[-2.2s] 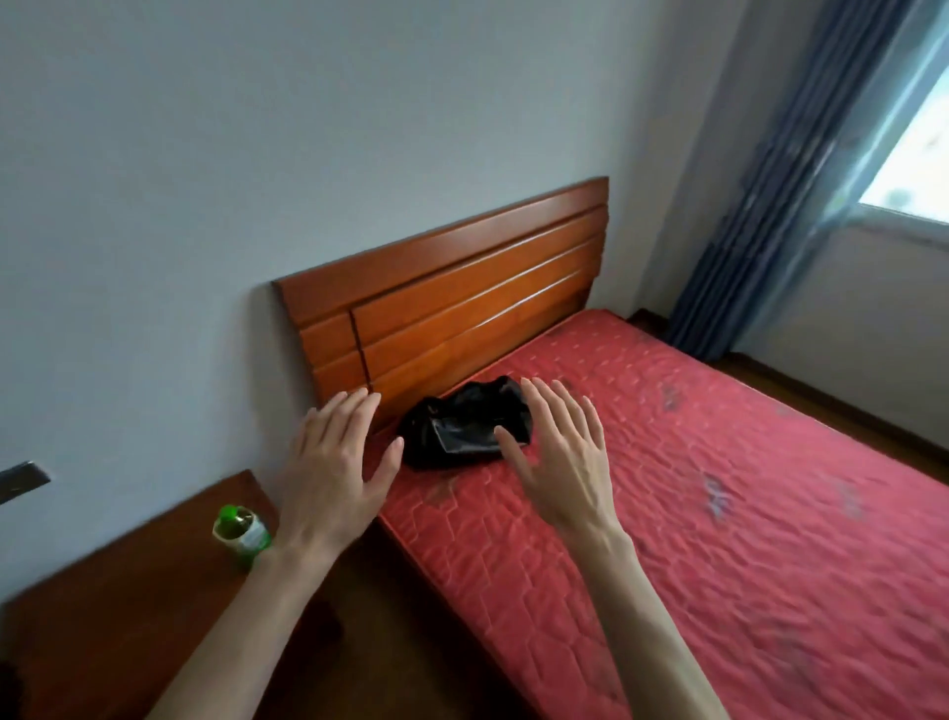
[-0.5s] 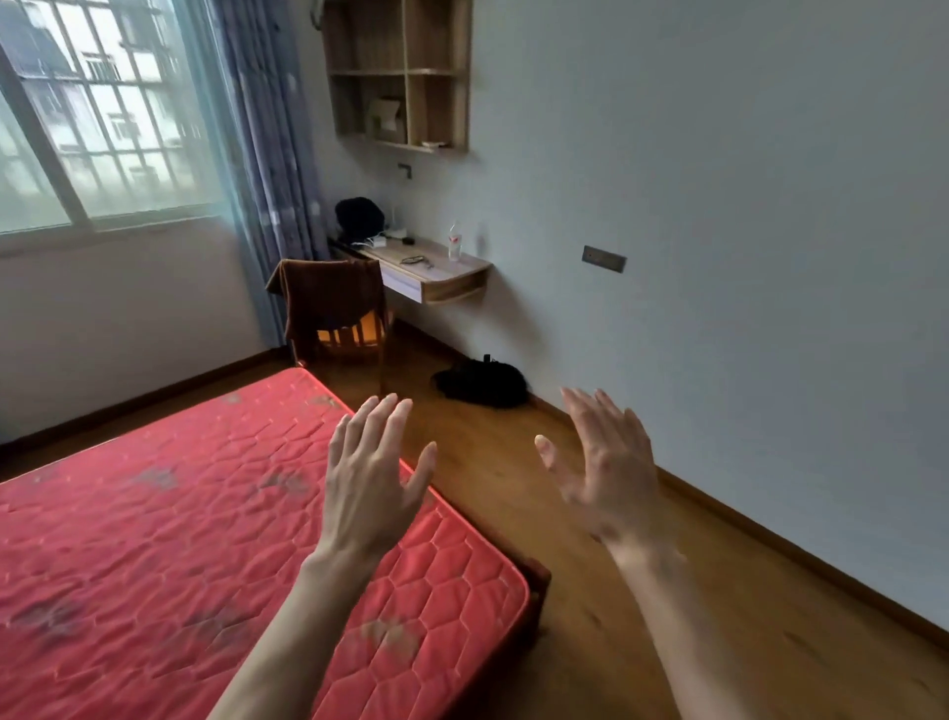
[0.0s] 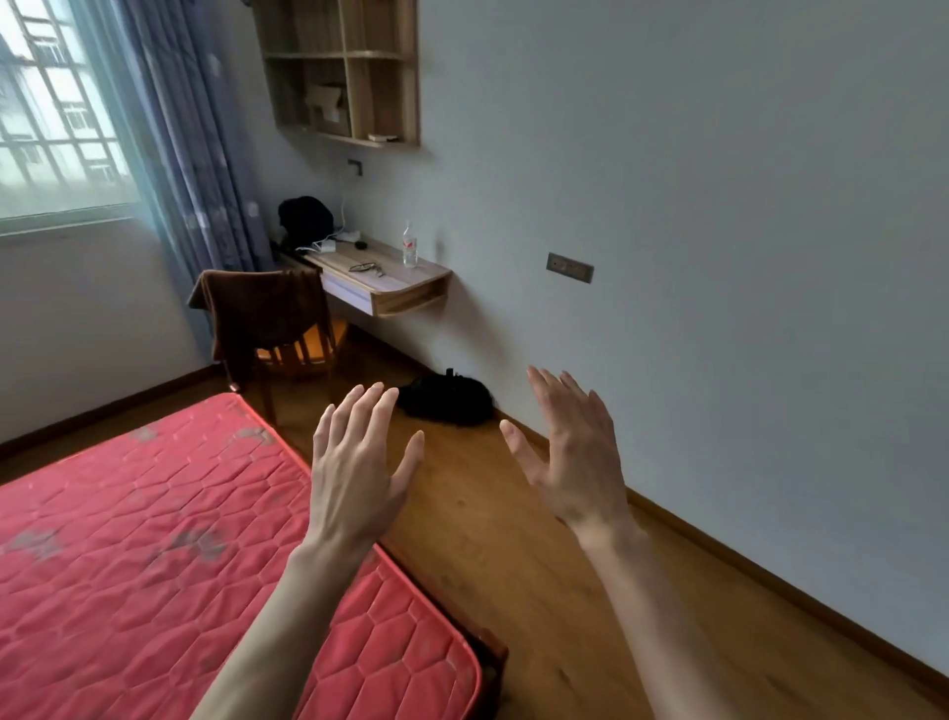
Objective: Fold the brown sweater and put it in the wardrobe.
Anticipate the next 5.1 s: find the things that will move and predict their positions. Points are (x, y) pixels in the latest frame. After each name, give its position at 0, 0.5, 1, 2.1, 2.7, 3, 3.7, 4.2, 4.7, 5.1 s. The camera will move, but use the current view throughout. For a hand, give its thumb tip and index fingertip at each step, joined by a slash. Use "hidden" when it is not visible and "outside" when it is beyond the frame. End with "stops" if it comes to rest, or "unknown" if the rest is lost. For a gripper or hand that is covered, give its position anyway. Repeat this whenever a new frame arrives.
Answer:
brown sweater with grey cuffs: (262, 309) (262, 309) (262, 309) (262, 309) (262, 309) (262, 309) (262, 309) (277, 306) (252, 282) (227, 280)
left hand: (417, 434)/(391, 391) (455, 315)/(433, 291) (455, 274)/(432, 261) (333, 267)/(310, 261) (287, 258)/(269, 252) (269, 247)/(254, 246) (256, 267)/(251, 261) (260, 273)/(261, 274) (230, 245)/(234, 243) (194, 223)/(195, 220)
right hand: (506, 421)/(530, 369) (519, 302)/(533, 274) (502, 264)/(503, 245) (358, 246)/(354, 226) (310, 247)/(308, 227) (297, 250)/(296, 235) (276, 270)/(277, 263) (278, 271)/(277, 269) (252, 238)/(251, 236) (206, 221)/(205, 218)

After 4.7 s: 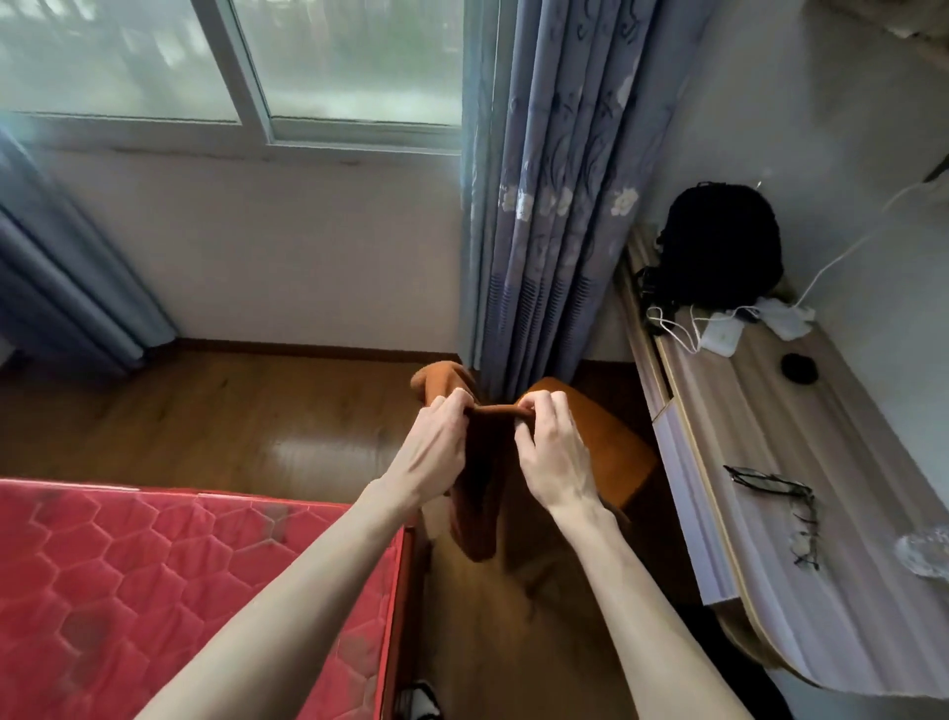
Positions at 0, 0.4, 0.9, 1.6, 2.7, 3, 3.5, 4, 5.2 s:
brown sweater with grey cuffs: (483, 463) (392, 524) outside outside outside outside outside outside outside
left hand: (457, 419)/(470, 415) (318, 454)/(327, 444) outside outside unknown
right hand: (521, 418)/(523, 408) (383, 421)/(392, 399) outside unknown

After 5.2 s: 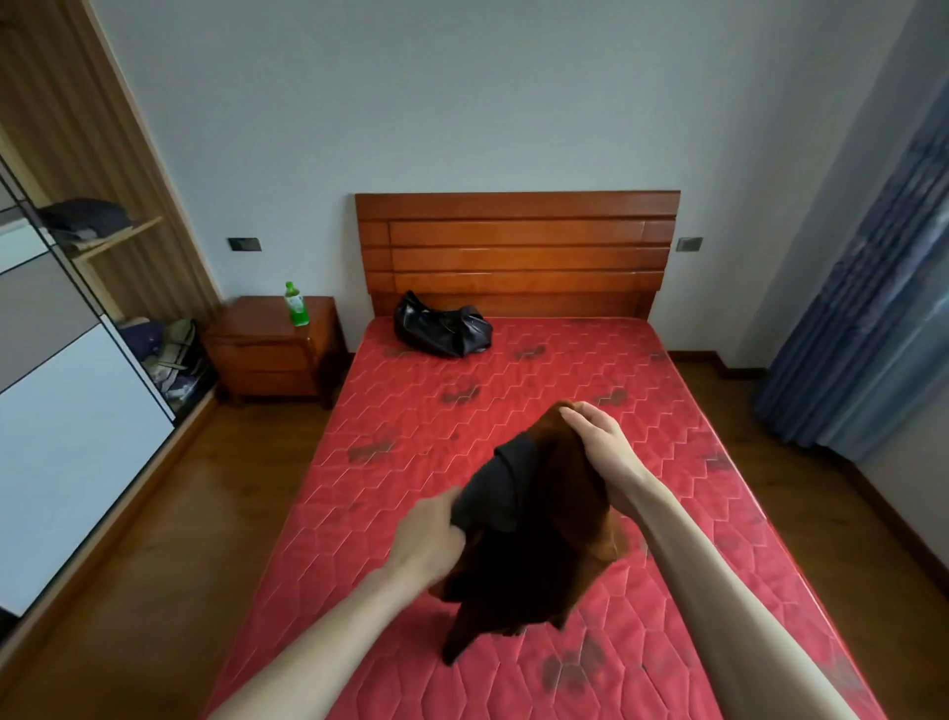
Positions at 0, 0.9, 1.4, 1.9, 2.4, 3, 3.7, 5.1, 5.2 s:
brown sweater with grey cuffs: (531, 534) (480, 600) (466, 568) (499, 518) (488, 528) (453, 547) (496, 540) (512, 549) (520, 551)
left hand: (447, 526)/(472, 510) (499, 454)/(476, 490) (453, 486)/(417, 479) (402, 449)/(394, 453) (444, 442)/(432, 433) (395, 449)/(381, 460) (453, 423)/(452, 441) (520, 377)/(536, 371) (522, 381)/(538, 383)
right hand: (561, 409)/(548, 422) (507, 530)/(510, 494) (553, 466)/(558, 474) (564, 409)/(570, 425) (604, 468)/(612, 441) (537, 426)/(544, 432) (618, 467)/(621, 467) (538, 354)/(532, 358) (539, 357)/(537, 359)

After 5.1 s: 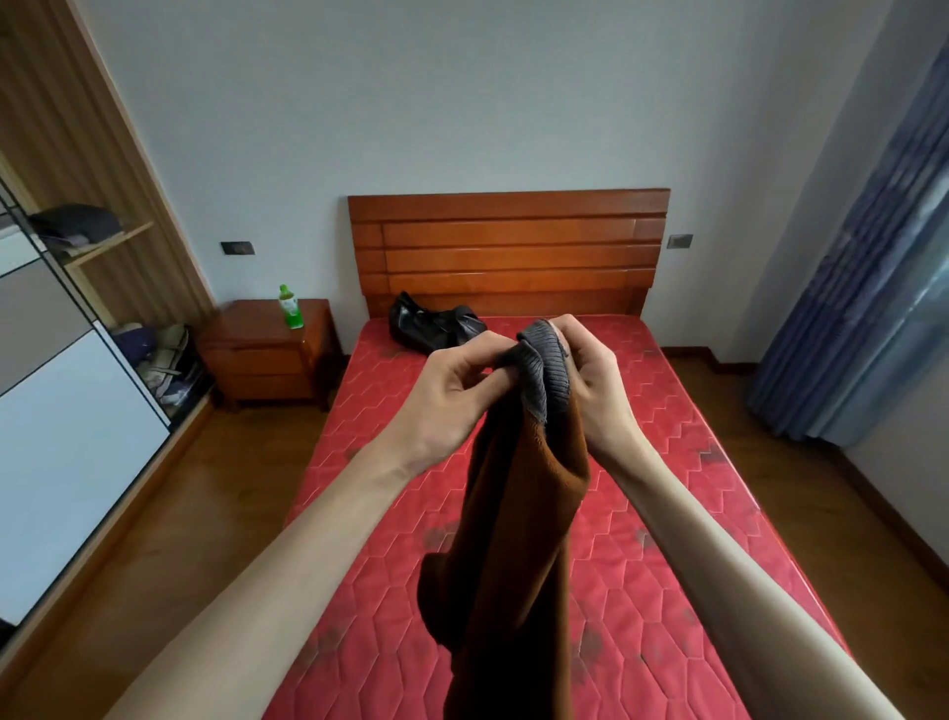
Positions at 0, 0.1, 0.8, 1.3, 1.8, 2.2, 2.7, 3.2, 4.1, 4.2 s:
brown sweater with grey cuffs: (512, 534) (519, 536) (509, 527) (502, 550) (506, 524) (525, 498) (549, 496) (559, 482) (519, 605) (510, 599)
left hand: (516, 368)/(531, 363) (518, 371)/(533, 374) (493, 380)/(503, 349) (509, 382)/(523, 363) (474, 364)/(485, 345) (485, 369)/(484, 352) (479, 414)/(493, 394) (484, 393)/(481, 415) (450, 558)/(453, 570) (450, 550)/(453, 549)
right hand: (533, 346)/(527, 350) (534, 349)/(532, 351) (530, 342)/(515, 359) (554, 356)/(537, 357) (561, 394)/(541, 389) (541, 345)/(545, 337) (576, 336)/(580, 320) (607, 330)/(626, 331) (577, 479)/(581, 493) (564, 478)/(566, 487)

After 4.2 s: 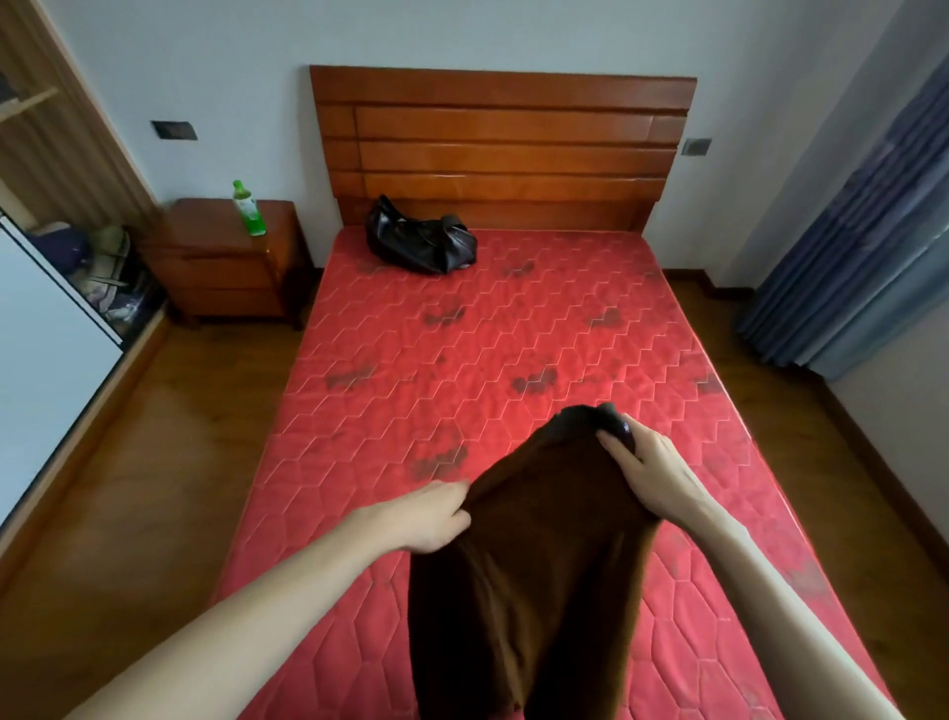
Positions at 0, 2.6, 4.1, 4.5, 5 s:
brown sweater with grey cuffs: (534, 564) (494, 515) (451, 482) (447, 479) (440, 491)
left hand: (462, 508)/(463, 503) (342, 623)/(338, 637) (255, 615)/(255, 618) (247, 623)/(249, 626) (262, 623)/(262, 630)
right hand: (600, 431)/(601, 440) (479, 611)/(492, 585) (357, 525)/(362, 512) (358, 516)/(354, 492) (349, 555)/(357, 524)

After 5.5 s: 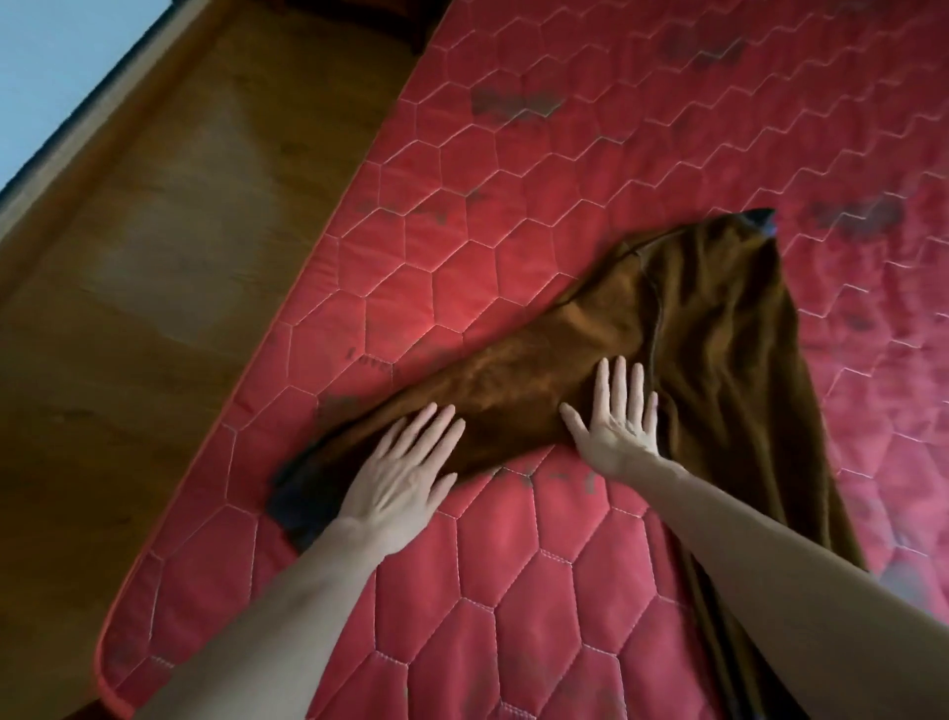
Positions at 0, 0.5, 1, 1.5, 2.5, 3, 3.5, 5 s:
brown sweater with grey cuffs: (697, 371) (697, 371) (706, 403) (707, 416) (706, 432) (706, 452) (697, 435) (697, 435)
left hand: (451, 471)/(458, 421) (625, 513)/(607, 506) (745, 620)/(725, 625) (705, 708)/(712, 708) (723, 708)/outside outside (690, 563)/(667, 542) (479, 416)/(439, 387)
right hand: (565, 407)/(605, 363) (710, 440)/(723, 437) (695, 529)/(710, 515) (706, 561)/(712, 552) (844, 609)/(864, 622) (901, 677)/(920, 711) (840, 553)/(843, 506) (712, 418)/(731, 373)

